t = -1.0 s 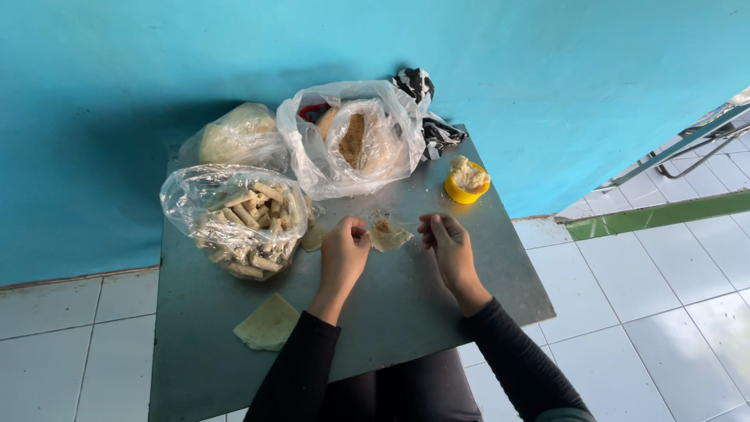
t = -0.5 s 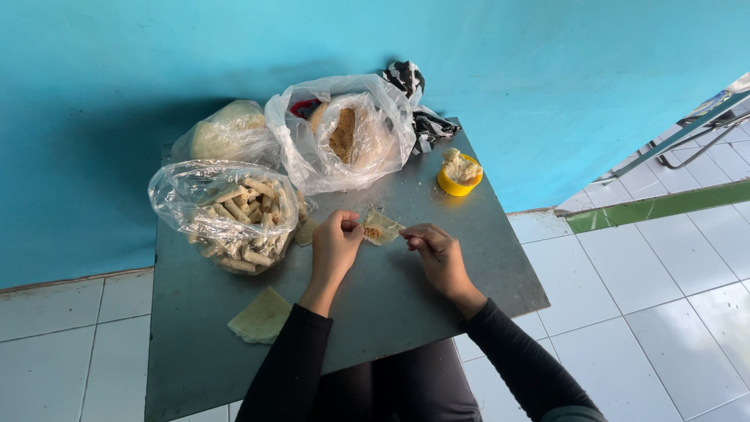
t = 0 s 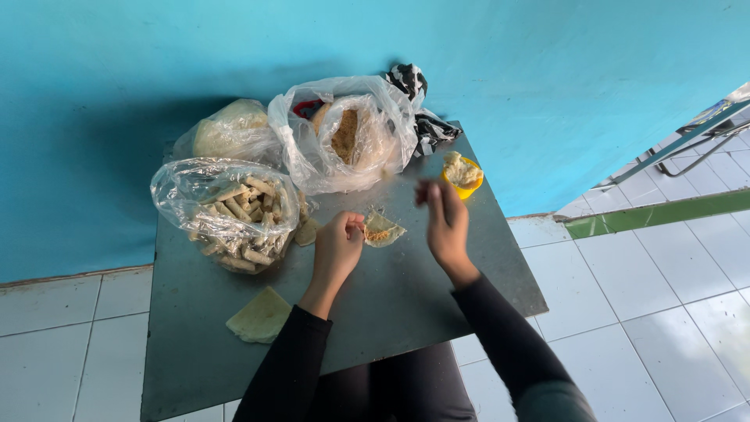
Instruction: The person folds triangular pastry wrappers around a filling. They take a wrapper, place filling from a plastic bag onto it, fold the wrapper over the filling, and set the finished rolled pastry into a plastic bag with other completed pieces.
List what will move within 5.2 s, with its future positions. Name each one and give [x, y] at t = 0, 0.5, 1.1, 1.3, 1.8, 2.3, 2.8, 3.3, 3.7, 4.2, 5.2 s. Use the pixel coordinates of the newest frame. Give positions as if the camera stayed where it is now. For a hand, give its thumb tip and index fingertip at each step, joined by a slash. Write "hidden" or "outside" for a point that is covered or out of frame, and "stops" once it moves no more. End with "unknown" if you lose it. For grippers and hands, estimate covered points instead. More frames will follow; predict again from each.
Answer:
triangular pastry wrapper with filling: [381, 231] [383, 228] [379, 231] [376, 231] [375, 227] [372, 232] [372, 231] [371, 223] [372, 229] [368, 222] [369, 216]
left hand: [358, 226]/[361, 218] [372, 234]/[369, 232] [371, 242]/[370, 236] [370, 243]/[369, 238] [368, 233]/[367, 235] [370, 232]/[367, 235] [371, 245]/[368, 238] [368, 230]/[365, 229] [370, 225]/[365, 218] [368, 225]/[357, 221] [364, 211]/[360, 208]
right hand: [433, 186]/[420, 180] [402, 233]/[407, 217] [395, 229]/[398, 226] [387, 230]/[388, 220] [384, 236]/[378, 227] [376, 229]/[376, 222] [377, 225]/[377, 220] [375, 242]/[374, 231] [369, 226]/[375, 220] [371, 222]/[379, 216] [369, 213]/[375, 207]

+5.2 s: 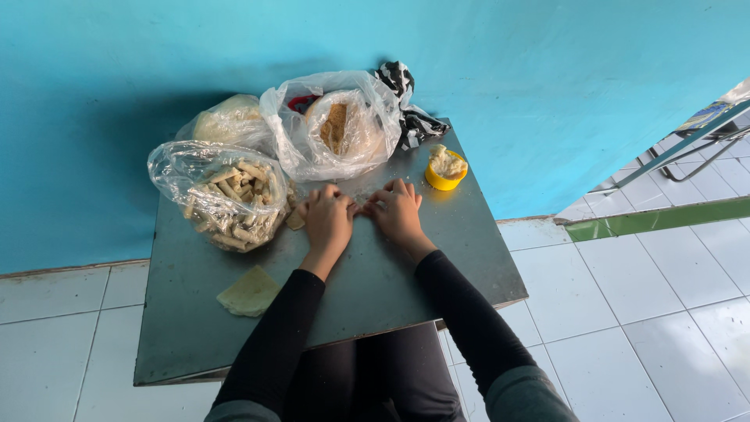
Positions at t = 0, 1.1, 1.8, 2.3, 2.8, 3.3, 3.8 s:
thin triangular pastry wrapper: hidden hidden [248, 287] [251, 282] [302, 227] [350, 233] [357, 251]
left hand: [356, 202]/[352, 199] [316, 231]/[307, 223] [253, 308]/[236, 282] [253, 302]/[232, 277] [270, 286]/[257, 265] [346, 239]/[352, 240] [354, 256]/[356, 253]
right hand: [361, 204]/[368, 199] [362, 204]/[362, 195] [264, 310]/[255, 288] [267, 294]/[265, 287] [306, 232]/[304, 233] [362, 257]/[360, 246] [371, 250]/[363, 249]

